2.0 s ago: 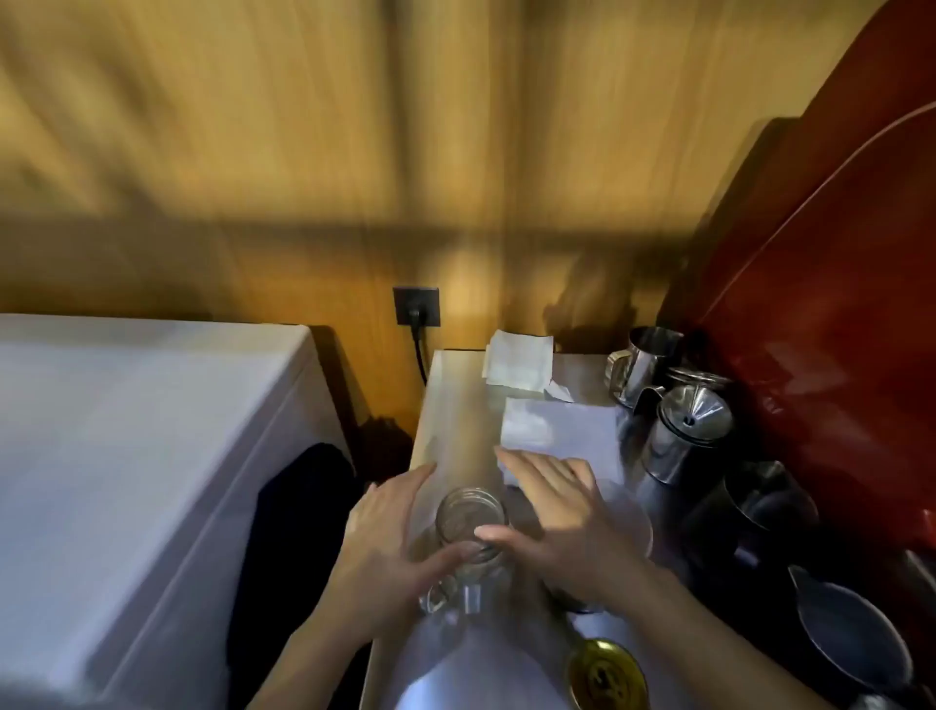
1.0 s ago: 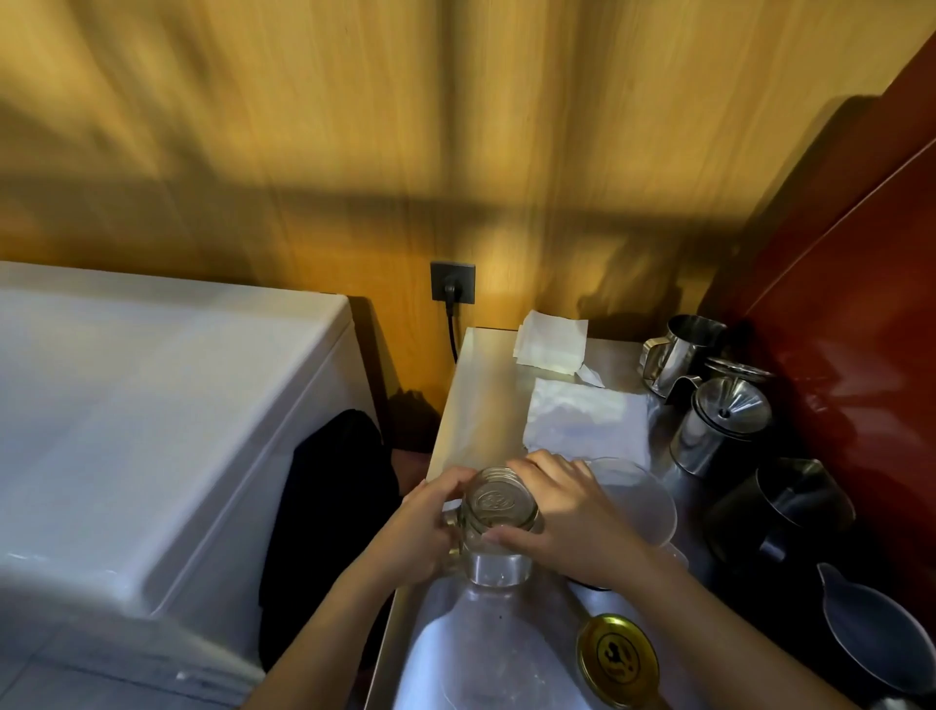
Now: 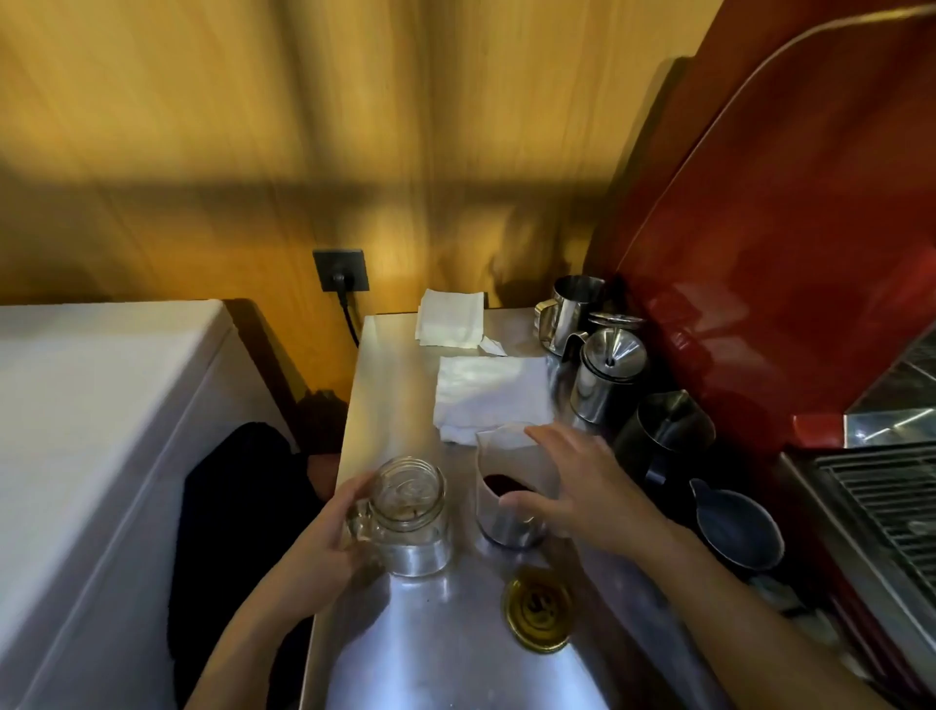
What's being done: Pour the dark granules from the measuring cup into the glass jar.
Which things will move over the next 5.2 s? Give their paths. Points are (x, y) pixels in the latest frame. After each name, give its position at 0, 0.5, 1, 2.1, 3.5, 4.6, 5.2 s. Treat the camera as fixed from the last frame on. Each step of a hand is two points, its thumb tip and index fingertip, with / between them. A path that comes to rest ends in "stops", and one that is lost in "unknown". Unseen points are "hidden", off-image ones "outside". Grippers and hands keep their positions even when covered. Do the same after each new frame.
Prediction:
glass jar with handle: (408, 517) (409, 516) (410, 517) (427, 517) (437, 518) stops
clear plastic measuring cup: (512, 486) (512, 486) (509, 486) (494, 444) (382, 451) (357, 447) (358, 444)
left hand: (399, 540)/(390, 470) (408, 560)/(397, 475) (413, 560)/(392, 475) (455, 553)/(415, 465) (465, 544)/(417, 463) stops
right hand: (500, 489)/(519, 418) (545, 519)/(582, 456) (553, 475)/(566, 490) (536, 391)/(560, 405) (418, 426)/(454, 406) (420, 444)/(455, 420) (420, 436)/(455, 418)

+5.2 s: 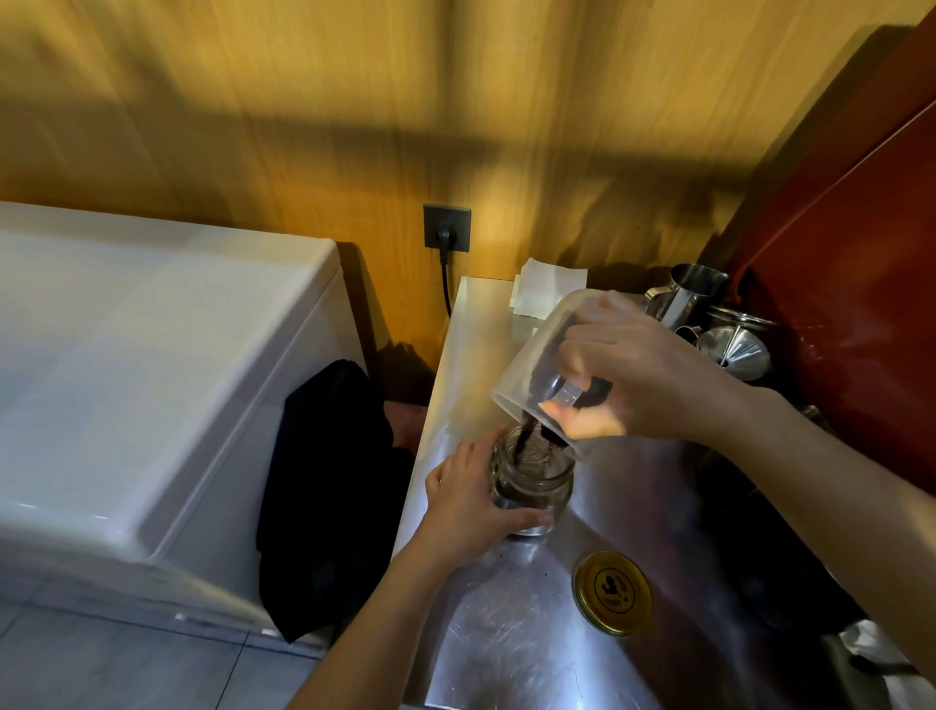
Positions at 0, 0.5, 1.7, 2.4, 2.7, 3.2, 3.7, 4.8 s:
right hand: (543, 394)/(583, 383) (542, 407)/(569, 390) (549, 403)/(582, 392) (549, 407)/(588, 397) (550, 403)/(581, 398) (543, 420)/(565, 422) (548, 403)/(582, 413) (547, 423)/(569, 425)

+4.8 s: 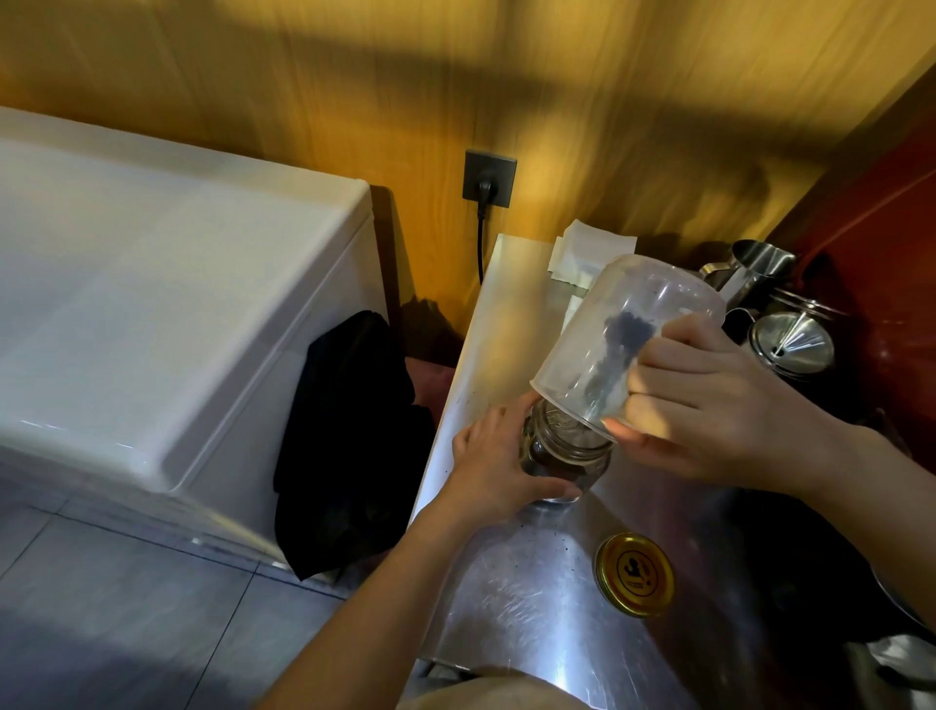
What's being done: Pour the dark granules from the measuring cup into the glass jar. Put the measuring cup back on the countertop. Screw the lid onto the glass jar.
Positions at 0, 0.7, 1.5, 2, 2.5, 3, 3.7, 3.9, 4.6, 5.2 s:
clear plastic measuring cup: (620, 344) (633, 357) (650, 357) (718, 359) (713, 418) (702, 436) (699, 414) stops
gold metal jar lid: (633, 574) (633, 574) (633, 574) (633, 574) (633, 574) (633, 574) (633, 574) (633, 574) (661, 481) (584, 417)
left hand: (580, 479)/(542, 393) (580, 480)/(540, 399) (582, 480)/(545, 400) (581, 486)/(543, 389) (582, 485)/(543, 391) (588, 488)/(542, 394) (587, 491)/(542, 394) (580, 489)/(540, 394) (582, 492)/(546, 395) (582, 489)/(561, 396)
right hand: (603, 399)/(629, 403) (605, 414)/(636, 422) (615, 423)/(639, 433) (668, 381)/(710, 407) (738, 394)/(751, 435) (725, 433)/(720, 457) (638, 544)/(655, 513) (610, 621)/(628, 516) (625, 516)/(667, 456) (554, 450)/(575, 386)

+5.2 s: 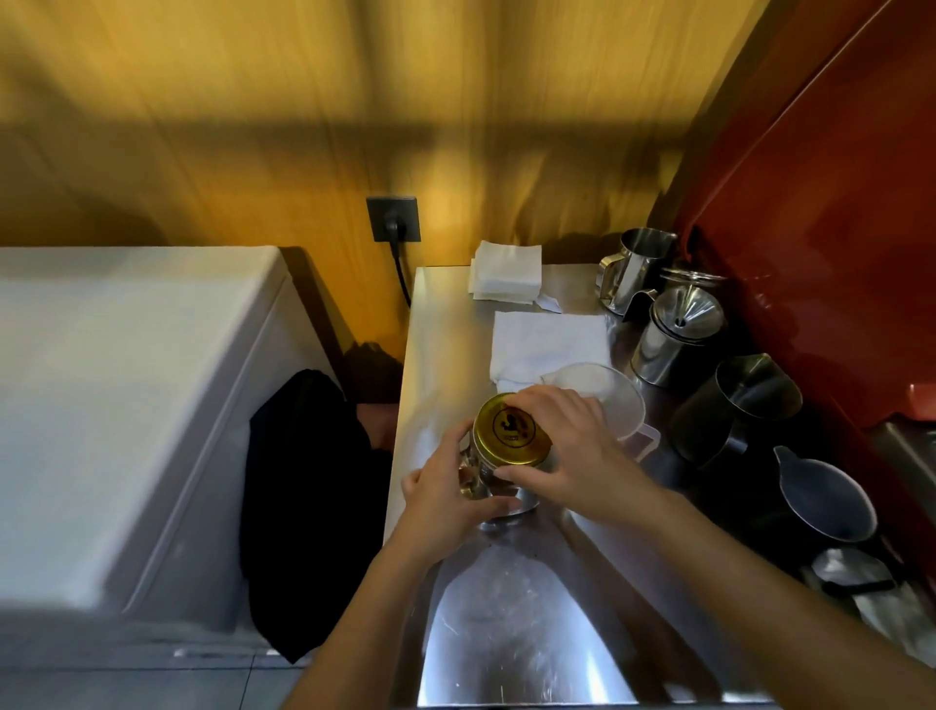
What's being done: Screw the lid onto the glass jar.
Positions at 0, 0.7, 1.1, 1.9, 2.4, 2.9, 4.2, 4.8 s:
right hand: (493, 468)/(500, 403) (483, 461)/(486, 391) (508, 467)/(471, 395) (524, 463)/(458, 409) (505, 462)/(468, 392) (531, 455)/(457, 416) (501, 469)/(457, 413) (487, 456)/(482, 375)

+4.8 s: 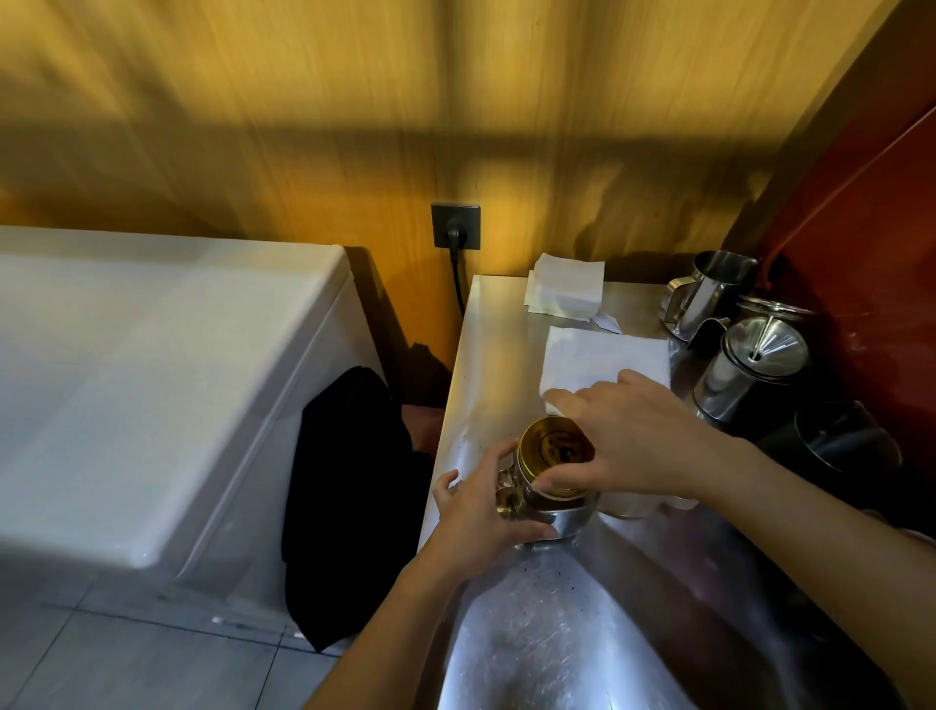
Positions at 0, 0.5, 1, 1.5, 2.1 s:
left hand: (565, 517)/(525, 437) (563, 524)/(532, 438) (561, 534)/(541, 446) (565, 534)/(537, 445) (537, 498)/(523, 432)
right hand: (534, 479)/(535, 392) (551, 508)/(512, 429) (525, 494)/(536, 450) (515, 490)/(545, 448) (516, 501)/(527, 421)

